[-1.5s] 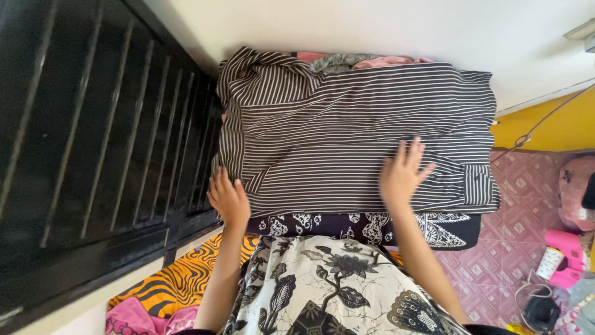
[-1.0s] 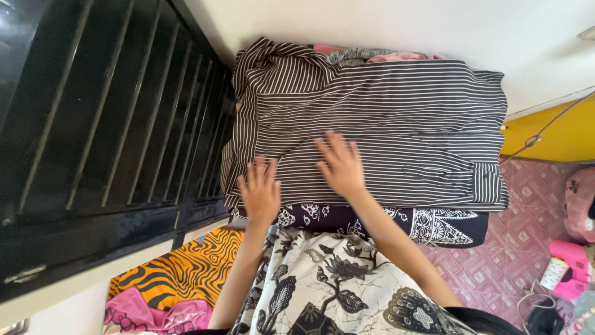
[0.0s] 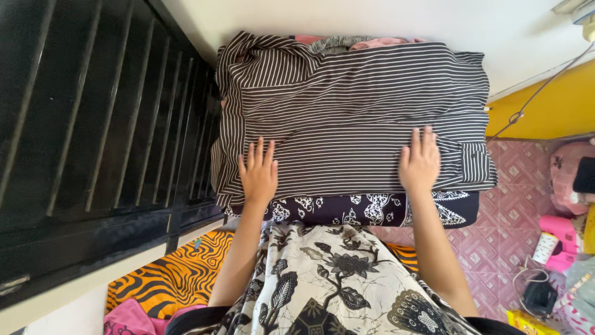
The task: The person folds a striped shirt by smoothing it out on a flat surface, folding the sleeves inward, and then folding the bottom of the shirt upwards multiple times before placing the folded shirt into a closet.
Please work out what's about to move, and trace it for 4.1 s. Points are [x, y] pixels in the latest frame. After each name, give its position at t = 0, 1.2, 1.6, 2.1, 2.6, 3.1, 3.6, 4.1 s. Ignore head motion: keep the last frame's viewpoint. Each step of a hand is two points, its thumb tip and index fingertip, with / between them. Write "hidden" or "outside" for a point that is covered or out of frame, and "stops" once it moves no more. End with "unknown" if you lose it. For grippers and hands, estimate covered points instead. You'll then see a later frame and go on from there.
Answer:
black and white striped shirt: [355, 119] [354, 139] [355, 136] [350, 139] [351, 149] [351, 144] [350, 161] [353, 168]
left hand: [276, 162]/[272, 141] [273, 178]/[267, 159] [286, 171]/[276, 147] [296, 115]/[294, 95] [318, 96]/[309, 75] [249, 70]/[241, 52] [225, 108]/[209, 95] [249, 198]/[243, 187]
right hand: [399, 147]/[409, 127] [362, 169]/[371, 146] [356, 165]/[365, 140] [401, 111]/[407, 95] [379, 96]/[389, 74] [462, 96]/[474, 84] [514, 123]/[516, 130] [496, 178]/[489, 177]

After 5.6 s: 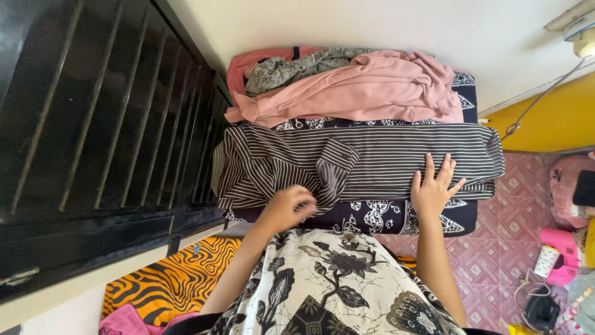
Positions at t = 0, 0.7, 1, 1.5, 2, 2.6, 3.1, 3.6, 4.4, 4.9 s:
black and white striped shirt: [358, 165] [354, 162] [352, 164] [345, 166] [341, 164] [348, 167] [349, 166] [347, 165] [342, 156] [348, 165]
left hand: [315, 210]/[313, 204] [224, 152]/[220, 155] [227, 172]/[216, 168] [218, 135]/[212, 136] [209, 131]/[207, 139] [200, 121]/[194, 124] [211, 110]/[206, 115] [208, 118]/[203, 120] [318, 168]/[313, 158] [305, 169]/[297, 143]
right hand: [418, 172]/[429, 155] [414, 170]/[422, 151] [411, 169]/[420, 152] [464, 129]/[491, 125] [465, 129]/[471, 131] [500, 137]/[523, 137] [478, 144]/[496, 133] [430, 133]/[433, 133] [340, 174]/[321, 163] [348, 200]/[358, 195]

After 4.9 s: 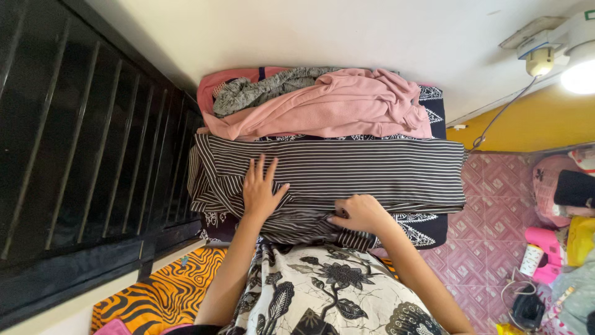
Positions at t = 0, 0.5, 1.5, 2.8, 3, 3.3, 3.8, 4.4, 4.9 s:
black and white striped shirt: [330, 179] [318, 184] [305, 199] [308, 185] [309, 185] [306, 183] [300, 182] [311, 184] [320, 186]
pink garment: [330, 108] [330, 108] [328, 110] [289, 109] stops
left hand: [287, 185]/[278, 160] [311, 179]/[300, 150] [226, 120]/[213, 105] [247, 164]/[230, 143] [224, 152]/[202, 141] [211, 140]/[202, 143] [200, 142]/[190, 137] [266, 171]/[247, 146] [286, 168]/[283, 146]
right hand: [332, 215]/[341, 209] [322, 180]/[324, 156] [320, 184]/[321, 163] [338, 173]/[348, 150] [356, 168]/[369, 147] [330, 166]/[342, 144] [346, 163]/[354, 142] [347, 170]/[354, 148] [312, 179]/[312, 157]

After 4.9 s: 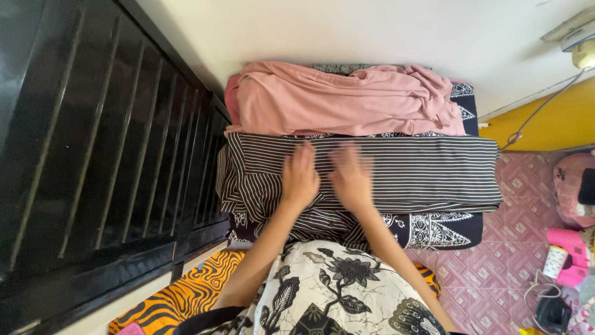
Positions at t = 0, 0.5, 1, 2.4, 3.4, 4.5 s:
black and white striped shirt: [358, 177] [356, 171] [344, 175] stops
left hand: [306, 164]/[304, 142] [254, 155]/[239, 136] [320, 178]/[310, 151] [308, 166]/[296, 145] [356, 169]/[350, 143] [342, 180]/[334, 153]
right hand: [333, 174]/[333, 152] [404, 165]/[416, 148] [346, 175]/[351, 151] [387, 168]/[399, 146] [373, 160]/[377, 137] [384, 174]/[390, 150]

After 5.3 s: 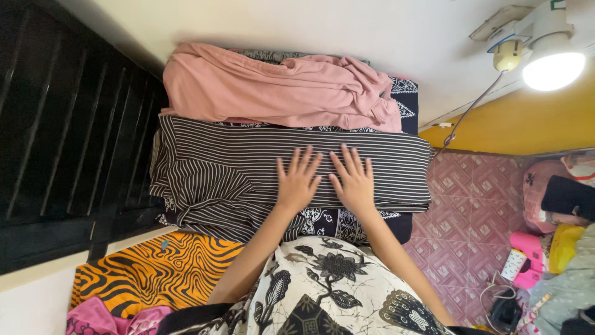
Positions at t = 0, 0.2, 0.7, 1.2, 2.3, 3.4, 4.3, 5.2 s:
left hand: [320, 179]/[321, 155] [263, 163]/[248, 142] [309, 166]/[305, 143] [235, 160]/[222, 142] [236, 154]/[217, 140] [322, 177]/[319, 151] [287, 177]/[283, 152] [262, 169]/[258, 148]
right hand: [331, 175]/[333, 152] [367, 169]/[377, 147] [366, 162]/[376, 141] [394, 167]/[406, 147] [408, 157]/[421, 143] [331, 170]/[332, 148] [288, 171]/[287, 149] [264, 176]/[265, 154]

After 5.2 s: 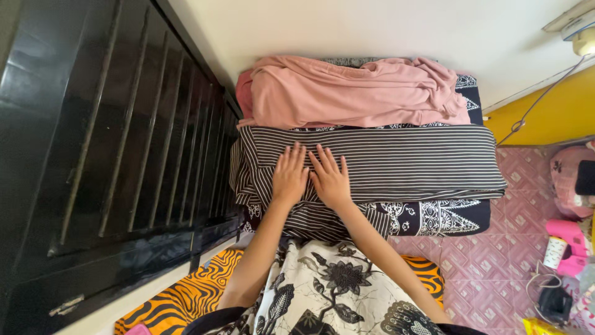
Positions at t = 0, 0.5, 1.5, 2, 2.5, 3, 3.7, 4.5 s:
black and white striped shirt: [361, 167] [364, 165] [377, 168] [375, 165] [382, 162] [383, 162] [374, 162] [367, 166]
left hand: [308, 167]/[303, 147] [286, 175]/[282, 166] [300, 180]/[291, 166] [287, 169]/[284, 165] [286, 167]/[279, 161] [280, 162]/[274, 160] [265, 158]/[251, 157] [302, 152]/[293, 138]
right hand: [311, 173]/[311, 151] [386, 193]/[389, 189] [475, 170]/[477, 166] [479, 178]/[476, 172] [500, 160]/[506, 146] [499, 162]/[506, 157] [478, 153]/[486, 142] [464, 150]/[485, 137]

